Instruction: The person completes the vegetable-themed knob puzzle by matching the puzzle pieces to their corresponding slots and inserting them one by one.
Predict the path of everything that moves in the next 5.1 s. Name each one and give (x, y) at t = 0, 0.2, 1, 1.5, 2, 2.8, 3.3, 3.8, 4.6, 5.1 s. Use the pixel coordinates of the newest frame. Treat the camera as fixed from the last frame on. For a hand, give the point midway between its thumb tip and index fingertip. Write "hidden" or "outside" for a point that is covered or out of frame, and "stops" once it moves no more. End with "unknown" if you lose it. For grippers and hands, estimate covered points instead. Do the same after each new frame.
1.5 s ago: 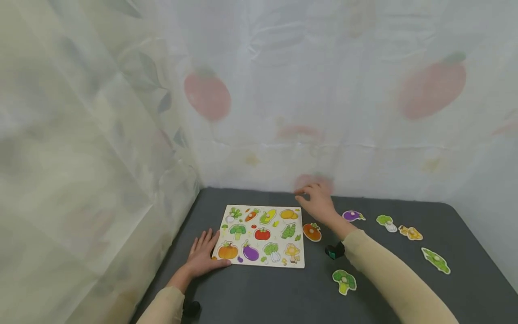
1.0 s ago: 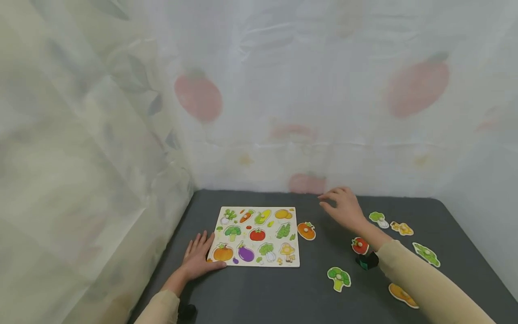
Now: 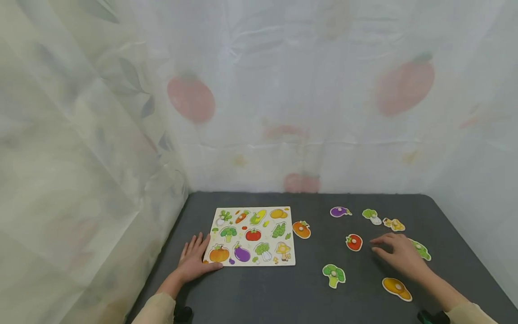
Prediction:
orange-yellow potato puzzle piece: (397, 289) (397, 289) (396, 288) (396, 288) (396, 288) (396, 288) (388, 269) (352, 236) (310, 213) (292, 211)
right hand: (367, 249) (371, 256) (388, 290) (394, 292) (394, 292) (393, 291) (386, 273) (350, 240) (306, 214) (289, 212)

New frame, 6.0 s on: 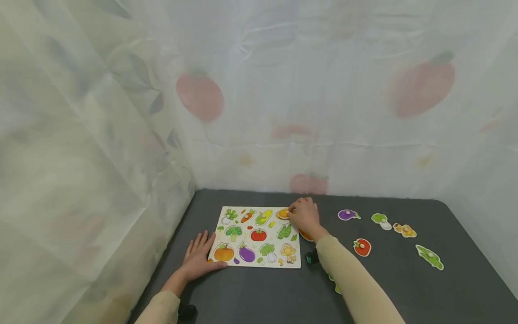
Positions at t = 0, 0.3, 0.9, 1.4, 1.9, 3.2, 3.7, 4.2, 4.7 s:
right hand: (283, 213) (282, 213) (280, 214) (280, 214) (280, 214) (308, 210) (327, 233) (335, 267) (336, 278)

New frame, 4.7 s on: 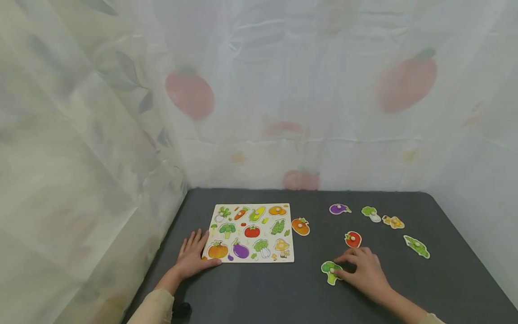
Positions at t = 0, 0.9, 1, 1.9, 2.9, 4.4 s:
green broccoli puzzle piece: (332, 271) (332, 271) (331, 271) (332, 271) (311, 239) (246, 224)
right hand: (328, 270) (327, 275) (327, 275) (326, 274) (307, 243) (241, 226)

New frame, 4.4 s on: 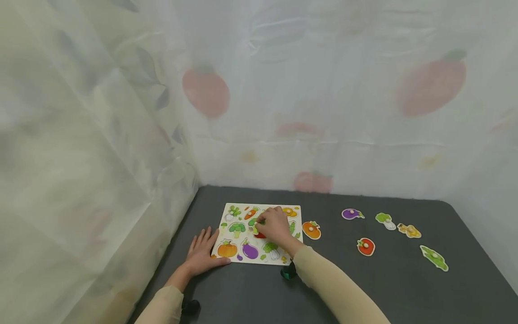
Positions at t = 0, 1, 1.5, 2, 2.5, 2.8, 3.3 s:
green broccoli puzzle piece: (256, 224) (240, 229) stops
right hand: (251, 226) (235, 229) (231, 229) (230, 229) (230, 229) (230, 229) (253, 215)

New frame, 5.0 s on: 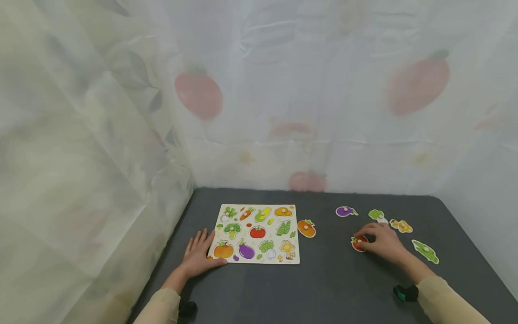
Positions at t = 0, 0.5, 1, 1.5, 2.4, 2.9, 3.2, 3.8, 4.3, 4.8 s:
red tomato puzzle piece: (359, 243) (360, 243) (360, 243) (360, 243) (357, 243) (357, 243) (356, 242) (331, 231) (302, 226) (284, 227)
right hand: (351, 242) (355, 243) (355, 244) (355, 244) (354, 244) (353, 244) (352, 243) (327, 232) (297, 227) (278, 228)

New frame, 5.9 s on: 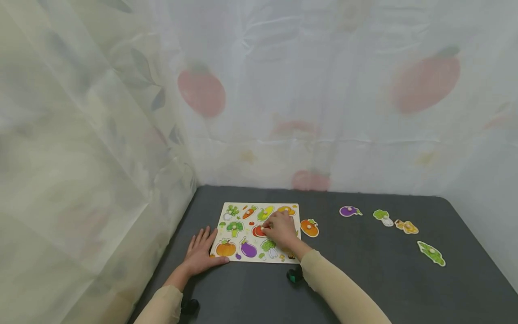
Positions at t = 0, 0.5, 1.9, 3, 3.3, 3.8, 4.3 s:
right hand: (256, 231) (253, 230) (260, 227) (325, 222) (354, 226) (407, 239) (426, 246)

